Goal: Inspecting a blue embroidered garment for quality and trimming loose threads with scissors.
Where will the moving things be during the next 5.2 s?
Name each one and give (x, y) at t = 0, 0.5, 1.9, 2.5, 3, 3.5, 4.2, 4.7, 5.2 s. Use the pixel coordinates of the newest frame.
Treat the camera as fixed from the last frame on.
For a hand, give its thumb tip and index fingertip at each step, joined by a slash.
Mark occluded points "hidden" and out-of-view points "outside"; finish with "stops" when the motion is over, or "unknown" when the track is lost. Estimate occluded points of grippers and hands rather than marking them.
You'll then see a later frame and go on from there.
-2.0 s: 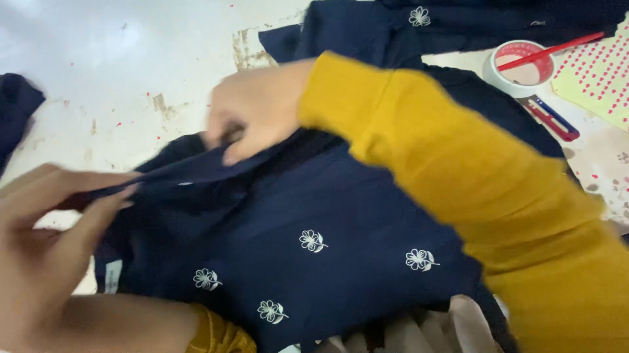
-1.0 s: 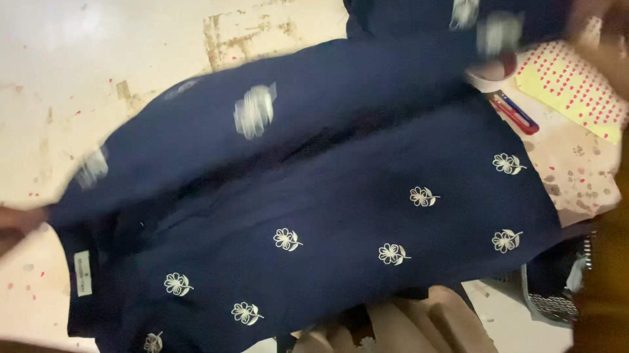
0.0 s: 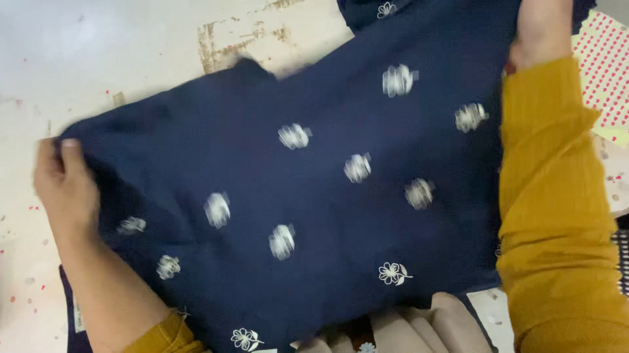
left hand: (67, 141)/(76, 153) (126, 175)/(103, 149) (591, 222)/(550, 212) (490, 304)/(479, 303) (204, 269)/(218, 225) (122, 255)/(146, 217) (258, 276)/(247, 238) (213, 279)/(175, 265) (207, 281)/(175, 261)

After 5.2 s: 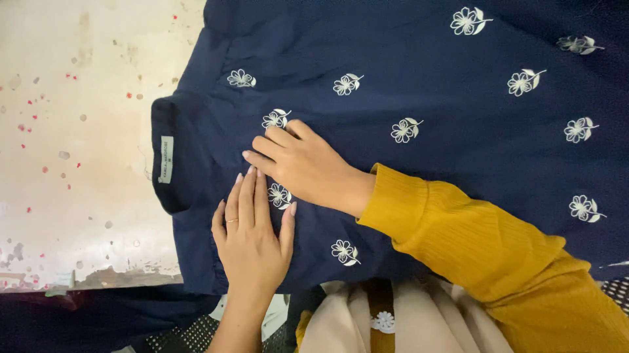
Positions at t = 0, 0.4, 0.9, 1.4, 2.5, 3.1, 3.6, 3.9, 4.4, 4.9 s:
navy blouse with white embroidered flowers: (423, 137) (423, 137) (423, 137) (414, 141) (395, 144) (406, 147) (415, 153) (378, 162) (374, 180) (427, 206)
left hand: (290, 205)/(261, 173) (288, 201)/(259, 170) (254, 173)/(238, 156) (227, 178)/(217, 163) (221, 178)/(221, 160) (213, 143)/(213, 140) (195, 164)/(191, 148) (188, 149)/(179, 116) (280, 89)/(229, 51) (430, 158)/(421, 88)
right hand: (264, 164)/(246, 152) (269, 165)/(246, 156) (608, 196)/(566, 172) outside outside outside outside (543, 250)/(554, 193) (540, 292)/(537, 242) (557, 248)/(564, 194)

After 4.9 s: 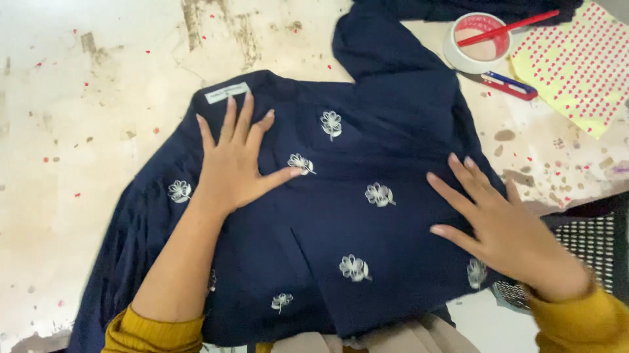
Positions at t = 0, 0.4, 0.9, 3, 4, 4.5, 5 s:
navy blouse with white embroidered flowers: (319, 216) (322, 213) (322, 213) hidden (286, 154) stops
left hand: (299, 171)/(272, 111) (325, 153)/(309, 97) (324, 161)/(309, 97) unknown
right hand: (435, 226)/(426, 174) (360, 96)/(344, 72) (372, 75)/(358, 59) unknown

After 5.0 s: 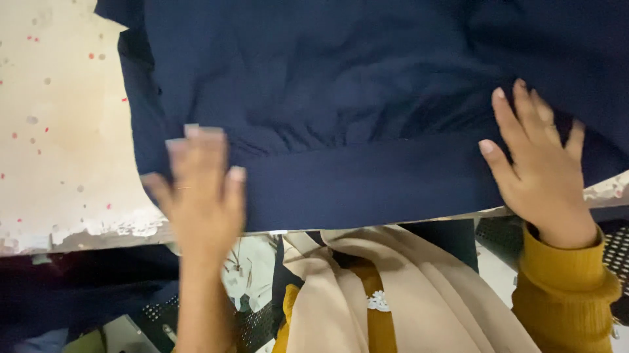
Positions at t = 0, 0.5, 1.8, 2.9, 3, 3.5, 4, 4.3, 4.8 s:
navy blouse with white embroidered flowers: (344, 88) (344, 88) (252, 65) (254, 71) (259, 74) (263, 65) (278, 70) (303, 70) (305, 68)
left hand: (250, 176)/(217, 138) (147, 158)/(89, 130) (314, 176)/(296, 122) (293, 194)/(273, 117) (281, 195)/(260, 117) (280, 196)/(258, 112) (314, 184)/(304, 118) (310, 186)/(295, 114) (308, 183)/(294, 112)
right hand: (484, 144)/(497, 92) (482, 146)/(495, 93) outside/(628, 169) (554, 193)/(540, 168) (621, 178)/(606, 159) outside (604, 205)/(622, 159) outside outside

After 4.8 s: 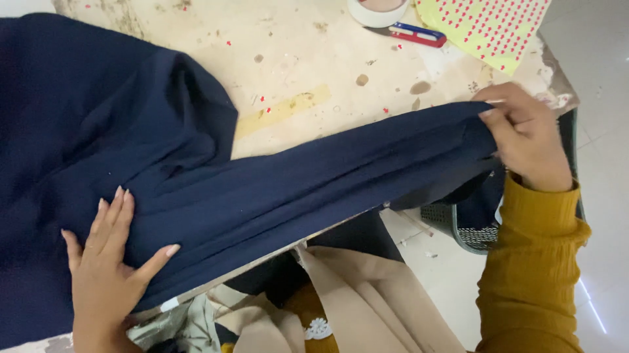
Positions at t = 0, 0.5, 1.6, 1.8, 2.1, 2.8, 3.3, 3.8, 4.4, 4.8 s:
navy blouse with white embroidered flowers: (103, 162) (109, 164) (111, 162) (109, 162) (108, 164) (104, 160) (103, 159) (95, 164) (104, 160) (91, 156)
left hand: (174, 252)/(130, 195) (174, 250)/(130, 195) (177, 253)/(131, 197) (178, 253)/(133, 197) (168, 258)/(122, 198) (162, 269)/(106, 201) (162, 272)/(106, 200) (164, 277)/(108, 203) (190, 180)/(199, 157) (171, 157)/(171, 153)
right hand: (485, 106)/(475, 100) (460, 158)/(459, 128) (459, 113)/(455, 103) (447, 149)/(433, 124) (468, 126)/(476, 123) (499, 103)/(485, 101) (463, 81)/(456, 71) (489, 98)/(487, 84) (495, 89)/(484, 98) (460, 95)/(457, 95)

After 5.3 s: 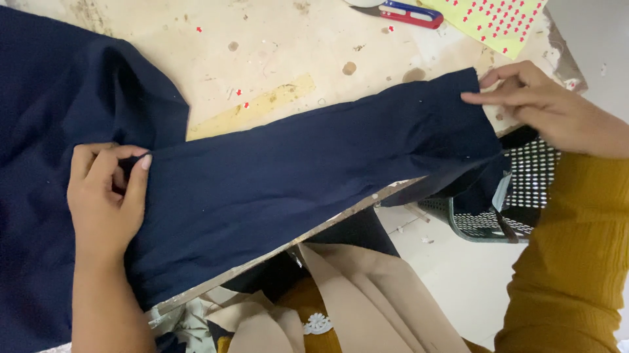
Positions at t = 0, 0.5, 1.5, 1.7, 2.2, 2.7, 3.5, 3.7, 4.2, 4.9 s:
navy blouse with white embroidered flowers: (64, 157) (67, 155) (21, 194) (30, 194) (33, 191) (34, 191) (38, 193) (32, 195) stops
left hand: (144, 157)/(142, 154) (146, 160)/(144, 155) (161, 132)/(153, 86) (137, 109)/(135, 81) (166, 130)/(130, 81) (165, 130)/(135, 91) (164, 136)/(123, 99) (117, 129)/(98, 155) (111, 195)/(133, 204) (125, 135)/(80, 153)
right hand: (509, 111)/(466, 98) (466, 124)/(480, 137) (123, 110)/(109, 93) (128, 82)/(110, 14) (158, 76)/(173, 72) (168, 45)/(206, 82) (163, 75)/(176, 81) (166, 98)/(163, 128) (167, 147)/(183, 159) (188, 106)/(167, 104)

